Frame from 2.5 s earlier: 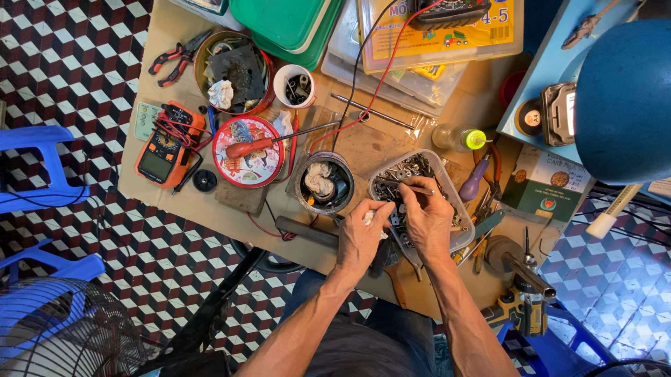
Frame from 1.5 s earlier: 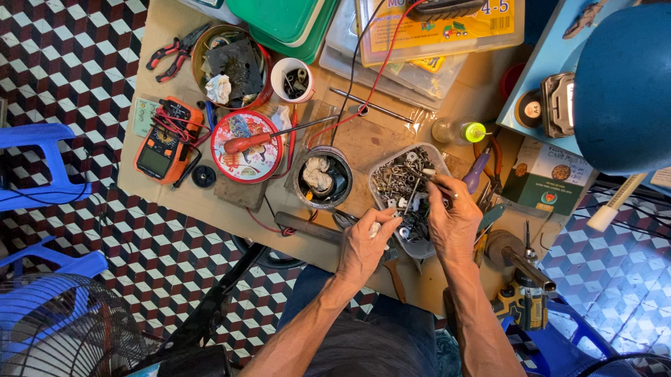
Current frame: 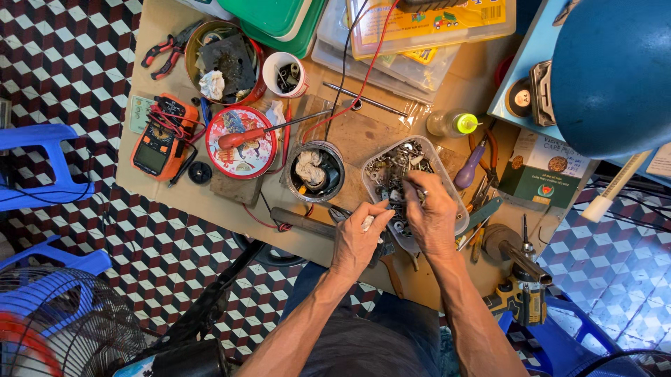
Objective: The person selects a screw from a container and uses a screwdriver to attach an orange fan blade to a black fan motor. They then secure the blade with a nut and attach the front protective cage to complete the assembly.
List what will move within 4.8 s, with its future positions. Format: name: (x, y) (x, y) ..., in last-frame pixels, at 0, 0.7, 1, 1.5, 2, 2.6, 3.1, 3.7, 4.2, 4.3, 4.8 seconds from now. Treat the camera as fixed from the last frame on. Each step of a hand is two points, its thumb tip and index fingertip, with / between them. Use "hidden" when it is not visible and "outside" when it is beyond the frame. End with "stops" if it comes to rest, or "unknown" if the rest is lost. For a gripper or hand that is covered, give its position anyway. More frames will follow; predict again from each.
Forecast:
metal tweezers: (411, 185) (423, 189) (408, 180) (402, 187) (400, 186) (428, 184) (471, 198) (454, 201) (454, 202) (454, 202) (463, 217)
crumpled white tissue: (368, 222) (368, 222) (368, 223) (368, 221) (369, 221) (368, 221) (376, 201) (376, 196) (382, 196) (381, 194) (372, 181)
left hand: (389, 215)/(384, 214) (392, 215)/(383, 216) (390, 214)/(382, 216) (392, 217)/(384, 216) (392, 216)/(384, 215) (392, 214)/(386, 215) (398, 192)/(392, 190) (401, 193)/(401, 174) (406, 190)/(408, 175) (406, 190)/(408, 179) (398, 176)/(398, 169)
right hand: (407, 185)/(410, 174) (418, 188)/(422, 179) (400, 181)/(405, 172) (397, 189)/(401, 181) (396, 190)/(400, 180) (428, 184)/(432, 180) (474, 199)/(479, 195) (470, 206)/(465, 202) (468, 205)/(463, 203) (469, 205)/(464, 202) (465, 218)/(470, 213)

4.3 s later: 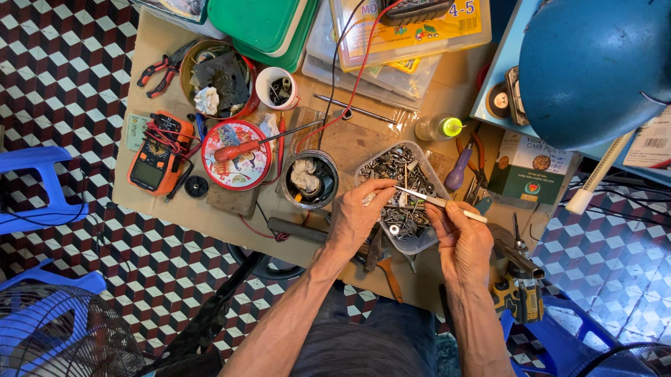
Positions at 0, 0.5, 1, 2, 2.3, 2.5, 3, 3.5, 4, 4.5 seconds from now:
metal tweezers: (440, 203) (448, 217) (400, 215) (408, 223) (405, 220) (405, 219) (391, 239) (376, 261) (353, 270) (332, 279)
crumpled white tissue: (368, 199) (359, 187) (362, 201) (369, 198) (373, 197) (372, 193) (366, 192) (309, 184) (274, 192) (224, 225)
left hand: (391, 193)/(393, 183) (384, 180)/(384, 174) (372, 174)/(387, 178) (396, 178)/(402, 189) (398, 182)/(407, 194) (400, 185)/(402, 192) (369, 178)/(378, 182) (323, 169)/(331, 169) (286, 176)/(297, 172) (223, 209)/(239, 205)
right hand: (455, 206)/(450, 203) (451, 218)/(456, 213) (413, 239)/(404, 215) (410, 196)/(409, 187) (416, 195)/(414, 186) (413, 192)/(413, 184) (374, 209)/(381, 197) (357, 195)/(360, 173) (309, 208)/(309, 188) (307, 229)/(308, 212)

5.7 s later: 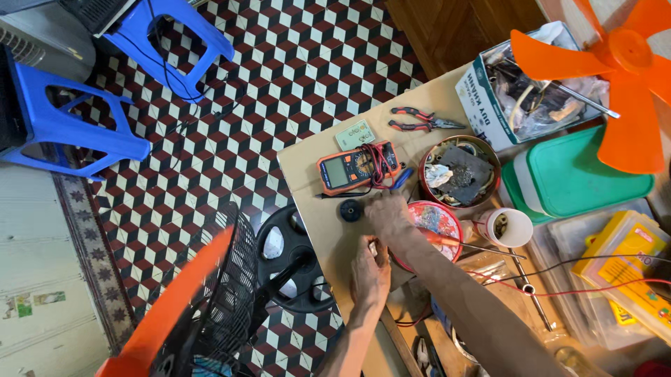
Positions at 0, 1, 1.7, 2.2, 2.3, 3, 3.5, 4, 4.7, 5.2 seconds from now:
crumpled white tissue: (372, 248) outside outside outside outside outside outside outside hidden hidden
blue-handled screwdriver: (401, 180) outside outside outside outside outside outside outside outside outside
left hand: (382, 242)/(378, 245) outside outside outside outside outside outside outside outside outside
right hand: (377, 214)/(373, 205) outside unknown

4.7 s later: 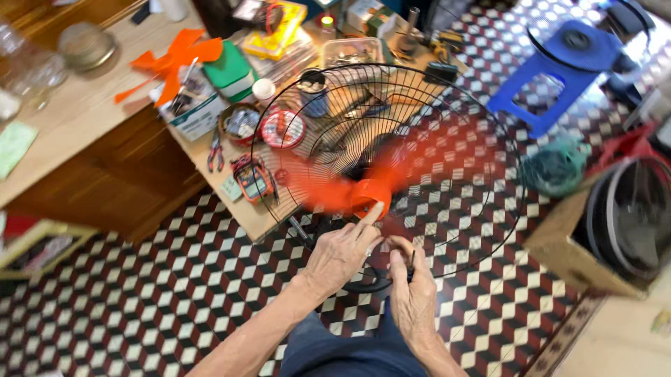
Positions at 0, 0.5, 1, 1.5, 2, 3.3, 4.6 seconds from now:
crumpled white tissue: hidden hidden (319, 231) (228, 161) (218, 152) (319, 223) (323, 226)
blue-handled screwdriver: (411, 258) (371, 235) (368, 221) hidden hidden (354, 271) hidden
orange three-blade fan propeller: (369, 197) (369, 197) (369, 197) (381, 191) stops
left hand: (377, 242)/(373, 232) (343, 218)/(343, 209) (334, 228)/(328, 218) (251, 148)/(247, 145) (237, 137)/(236, 139) (337, 215)/(346, 226) (345, 222)/(352, 235)
right hand: (398, 255)/(395, 240) (364, 232)/(375, 217) (362, 223)/(378, 205) (362, 206)/(395, 203) (361, 204)/(398, 202) (345, 264)/(354, 242) (347, 260)/(362, 234)

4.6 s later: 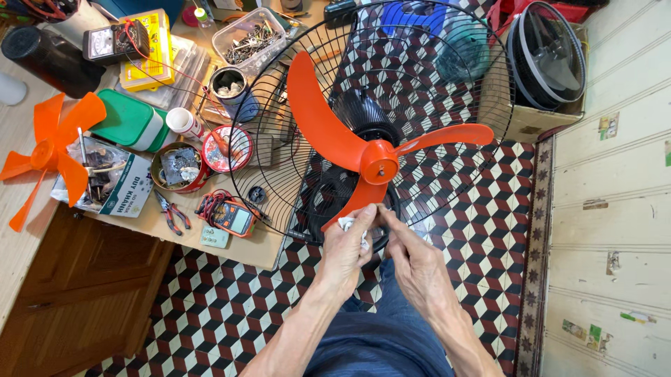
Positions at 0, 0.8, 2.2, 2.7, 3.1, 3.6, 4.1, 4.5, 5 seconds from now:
crumpled white tissue: (349, 225) (343, 194) (354, 185) (354, 184) (354, 184) (353, 183) (351, 188) (345, 183) (335, 181)
blue-handled screwdriver: hidden (419, 213) (419, 209) (418, 209) hidden hidden hidden (410, 204) (393, 205)
left hand: (368, 208)/(379, 214) (375, 187)/(345, 163) (382, 183)/(367, 167) (382, 183)/(368, 170) (381, 184)/(366, 166) (381, 182)/(361, 160) (381, 189)/(366, 171) (374, 184)/(360, 168) (367, 184)/(359, 147)
right hand: (392, 239)/(387, 207) (406, 194)/(393, 174) (408, 189)/(394, 172) (404, 188)/(394, 173) (403, 191)/(405, 181) (397, 198)/(406, 193) (400, 193)/(404, 197) (391, 200)/(411, 181) (391, 217)/(395, 196)

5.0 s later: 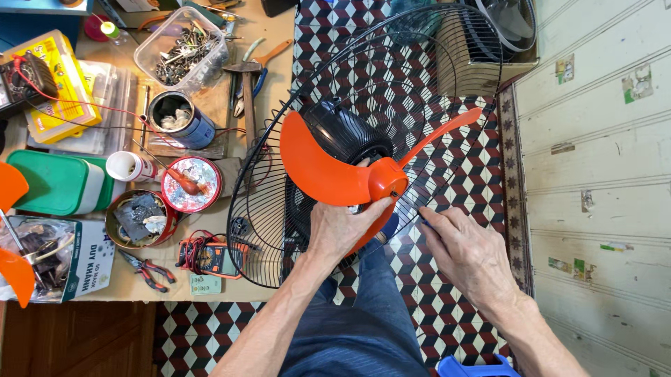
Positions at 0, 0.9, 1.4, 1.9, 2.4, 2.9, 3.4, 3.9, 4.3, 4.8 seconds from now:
blue-handled screwdriver: (425, 221) (430, 221) (432, 220) (436, 229) (437, 228) (437, 229) (408, 211) (429, 217) (400, 205) (397, 201)
right hand: (426, 234)/(424, 210) (424, 237)/(415, 207) (418, 225)/(424, 211) (426, 208)/(414, 212) (419, 207)/(410, 206) (419, 211)/(413, 212) (417, 216)/(411, 214) (411, 213)/(408, 210) (402, 216)/(407, 213) (406, 220)/(411, 214)

